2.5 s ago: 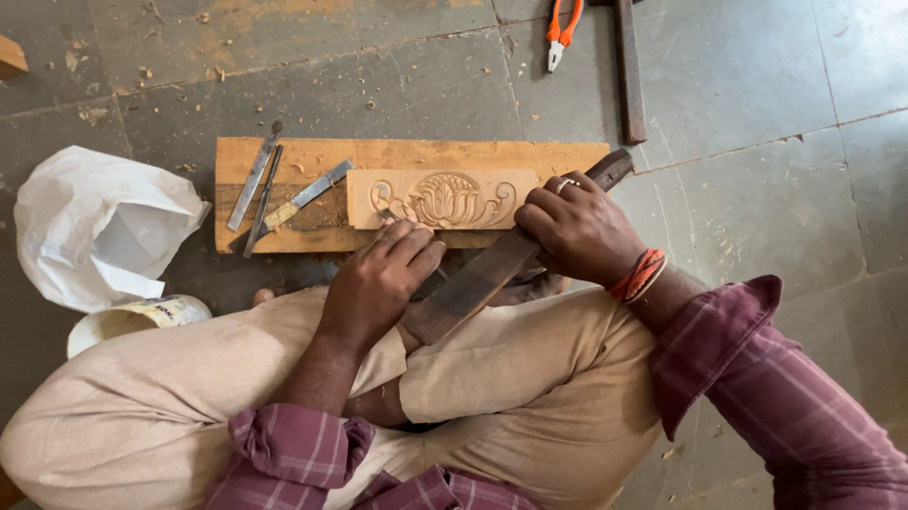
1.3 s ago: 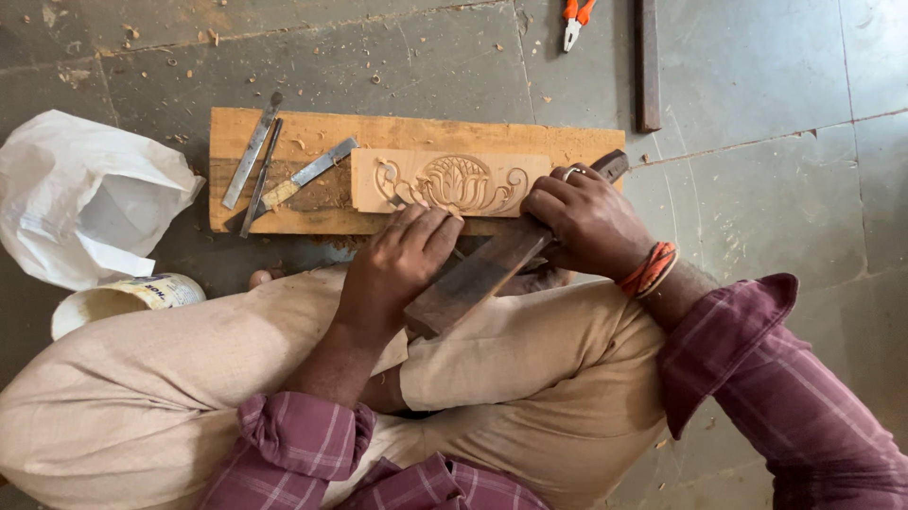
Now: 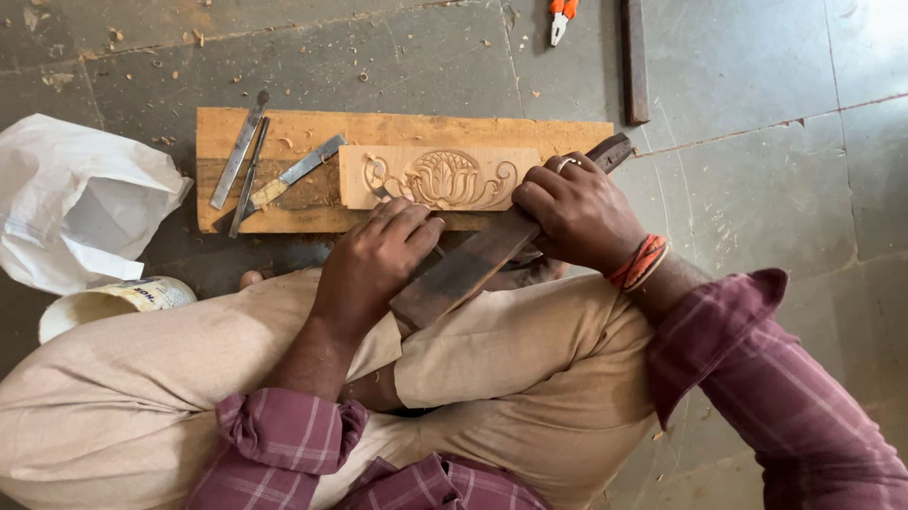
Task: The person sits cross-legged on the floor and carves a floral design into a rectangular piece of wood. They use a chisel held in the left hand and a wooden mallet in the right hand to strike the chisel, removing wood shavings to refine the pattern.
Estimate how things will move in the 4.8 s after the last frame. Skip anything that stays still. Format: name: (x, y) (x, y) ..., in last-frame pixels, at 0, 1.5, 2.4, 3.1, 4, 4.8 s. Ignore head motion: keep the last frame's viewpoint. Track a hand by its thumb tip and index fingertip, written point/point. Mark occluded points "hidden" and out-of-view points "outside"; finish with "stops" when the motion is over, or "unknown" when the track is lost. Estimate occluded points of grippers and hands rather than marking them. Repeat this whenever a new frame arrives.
dark wooden mallet: (508, 235) (487, 255) (509, 262) (517, 270) (507, 258) (505, 272)
shiny steel gouge chisel: (384, 197) (379, 188) (391, 209) (408, 223) (400, 214) (403, 216)
left hand: (412, 242)/(435, 220) (375, 233)/(402, 232) (402, 240)/(418, 212) (416, 244)/(430, 209) (409, 241)/(431, 212) (412, 248)/(427, 218)
right hand: (530, 224)/(526, 201) (508, 241)/(514, 225) (530, 242)/(520, 223) (534, 253)/(521, 220) (531, 254)/(522, 218) (527, 255)/(518, 223)

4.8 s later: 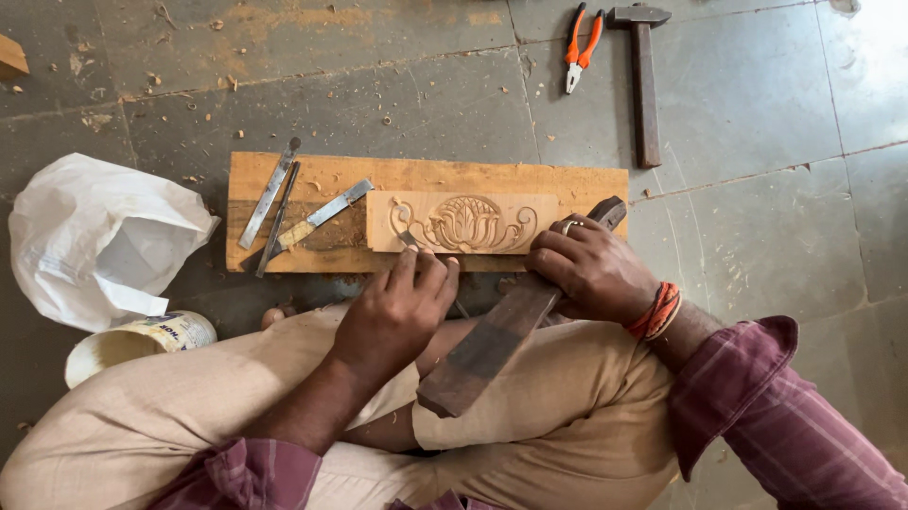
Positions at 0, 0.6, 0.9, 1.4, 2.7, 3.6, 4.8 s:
dark wooden mallet: (521, 307) (518, 306) (520, 313) (506, 302) (567, 198) (595, 187) (582, 211)
shiny steel gouge chisel: (421, 254) (414, 253) (414, 250) (411, 249) (362, 216) (358, 212) (367, 178)
left hand: (430, 285)/(445, 255) (426, 280)/(444, 252) (423, 280)/(442, 252) (410, 278)/(434, 257) (329, 174)/(325, 167) (351, 236)/(340, 233) (393, 185)/(376, 172)
right hand: (542, 291)/(534, 261) (539, 298)/(533, 261) (535, 289)/(527, 262) (528, 288)/(525, 259) (543, 232)/(559, 211) (563, 213)/(576, 202) (548, 215)/(563, 203)

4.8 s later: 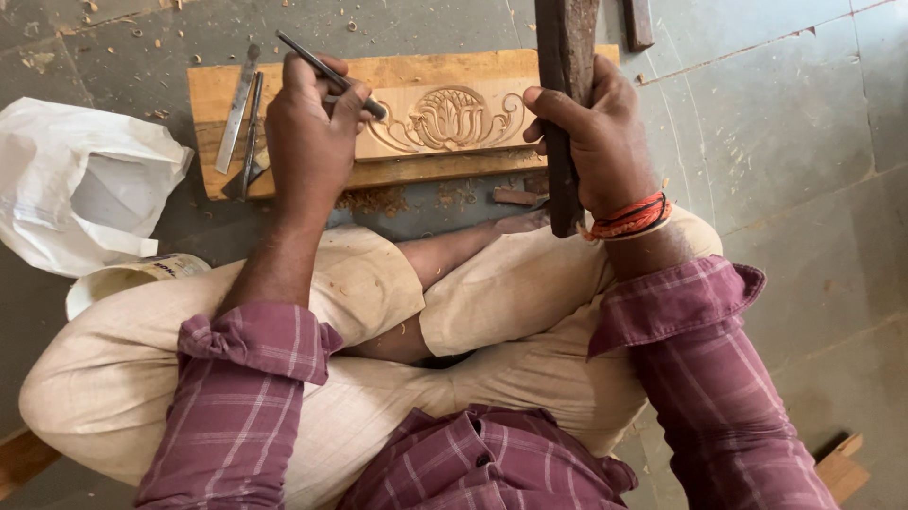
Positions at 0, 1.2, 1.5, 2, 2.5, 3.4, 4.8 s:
dark wooden mallet: (566, 85) (434, 98) (513, 47) (520, 46) (388, 78) (581, 63) (574, 83)
shiny steel gouge chisel: (329, 74) (327, 92) (326, 96) (329, 91) (319, 102) (303, 119) hidden
thin dark chisel: (251, 135) (251, 135) (251, 135) (251, 135) (251, 135) (251, 135) (284, 78)
left hand: (359, 83)/(339, 69) (388, 126)/(378, 111) (360, 98)/(354, 90) (357, 86)/(353, 77) (375, 113)/(362, 113) (304, 144)/(288, 141) (322, 82)/(299, 67)
right hand: (529, 93)/(545, 80) (460, 95)/(401, 60) (501, 98)/(528, 12) (500, 84)/(532, 9) (474, 92)/(449, 51) (556, 65)/outside (555, 85)/(559, 13)

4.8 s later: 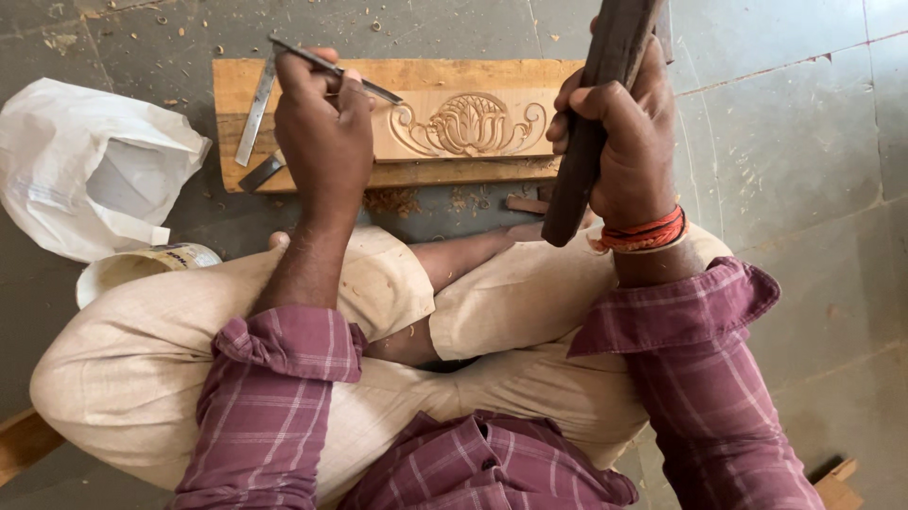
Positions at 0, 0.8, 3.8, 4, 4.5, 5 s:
dark wooden mallet: (607, 92) (386, 55) hidden outside (492, 33) (502, 66)
thin dark chisel: (335, 69) (286, 83) (337, 62) (342, 64) (353, 74) (371, 82)
left hand: (350, 76)/(329, 60) (337, 83)/(318, 72) (386, 68)/(376, 52) (389, 72)/(379, 55) (397, 75)/(391, 62) (407, 87)/(405, 62)
right hand: (589, 93)/(597, 22) (441, 120)/outside unknown

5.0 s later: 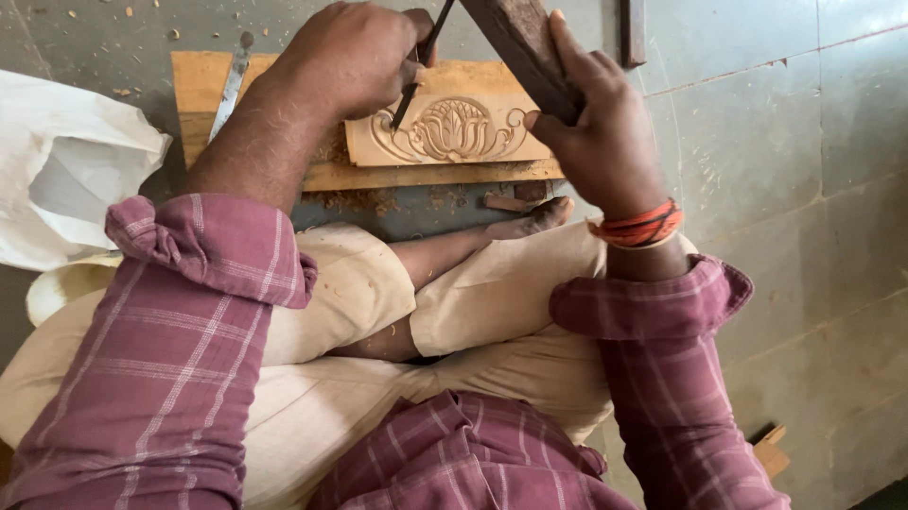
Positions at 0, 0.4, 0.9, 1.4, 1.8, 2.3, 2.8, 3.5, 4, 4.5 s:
dark wooden mallet: (525, 54) (554, 56) (538, 53) (625, 53) (642, 53) (558, 220) (519, 225) (494, 194) (492, 195) (495, 202)
thin dark chisel: (421, 64) (423, 66) (426, 65) (339, 79) (374, 132) (433, 156) (432, 157) (423, 141) (411, 143) hidden
left hand: (417, 70)/(415, 43) (421, 69)/(424, 46) (407, 70)/(413, 53) (351, 81)/(342, 75) (394, 129)/(390, 118) (439, 188)/(452, 146) (442, 163)/(449, 135) (436, 166)/(444, 131) (418, 160)/(435, 137) (388, 121)/(394, 110)
right hand: (534, 119)/(563, 13) (539, 107)/(580, 16) (546, 113)/(577, 8) (593, 72)/(615, 51) (606, 62)/(621, 29) (571, 135)/(578, 127) (534, 184)/(537, 168) (528, 184)/(534, 159) (528, 175)/(539, 164) (521, 179)/(538, 158)

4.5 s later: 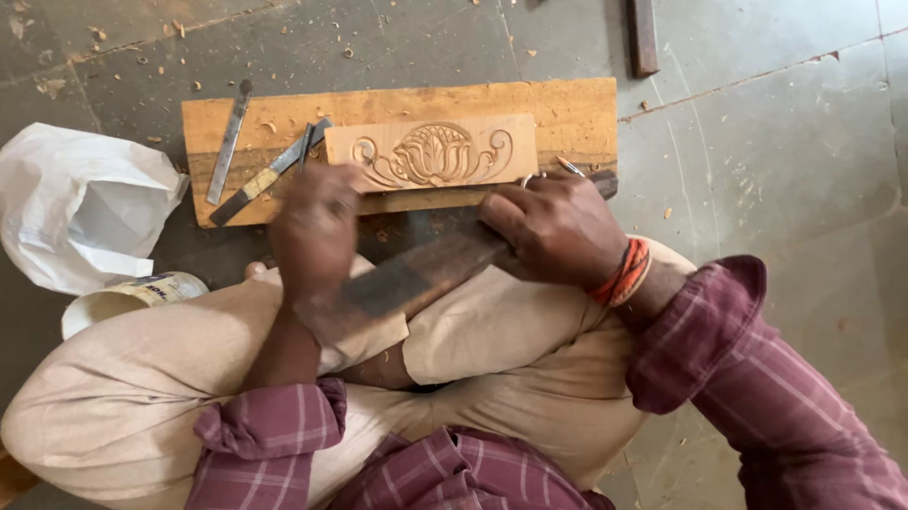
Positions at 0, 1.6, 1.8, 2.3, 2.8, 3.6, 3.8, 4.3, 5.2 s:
dark wooden mallet: (451, 261) hidden (595, 130) (639, 118) (532, 210) (499, 232) (498, 236) (528, 260) (506, 259)
thin dark chisel: hidden hidden (268, 155) (440, 195) (430, 197) (431, 193) (425, 195) (434, 201) (426, 203)

